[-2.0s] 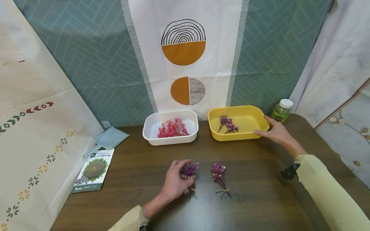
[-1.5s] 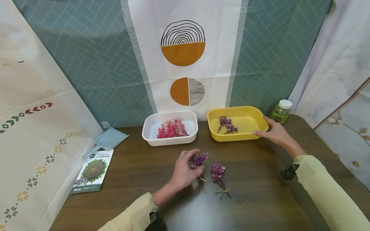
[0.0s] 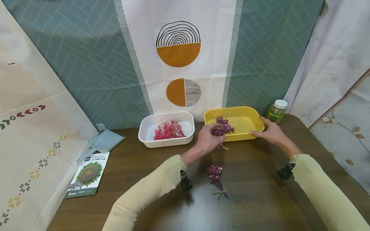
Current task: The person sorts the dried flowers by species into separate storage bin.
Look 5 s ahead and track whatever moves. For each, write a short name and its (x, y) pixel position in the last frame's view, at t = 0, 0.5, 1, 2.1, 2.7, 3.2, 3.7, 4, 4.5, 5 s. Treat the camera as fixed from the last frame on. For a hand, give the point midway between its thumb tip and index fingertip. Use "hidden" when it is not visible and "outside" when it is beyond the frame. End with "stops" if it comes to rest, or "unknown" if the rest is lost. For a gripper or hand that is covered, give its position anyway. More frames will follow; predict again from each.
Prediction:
purple dried flower bunch: (220, 132) (229, 123) (234, 118) (238, 127) stops
left hand: (222, 131) (231, 122) (235, 116) (232, 121) (215, 144) (212, 167) (214, 171) (216, 170) (214, 172) (213, 174)

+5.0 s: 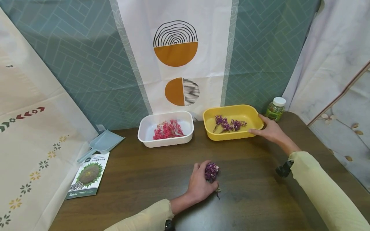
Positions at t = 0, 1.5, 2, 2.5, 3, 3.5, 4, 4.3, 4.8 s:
purple dried flower bunch: (212, 173) (216, 146) (219, 136) (219, 125) (220, 120) (220, 116) (221, 115) (221, 115) (222, 120)
left hand: (213, 172) (217, 145) (219, 135) (220, 125) (220, 120) (219, 115) stops

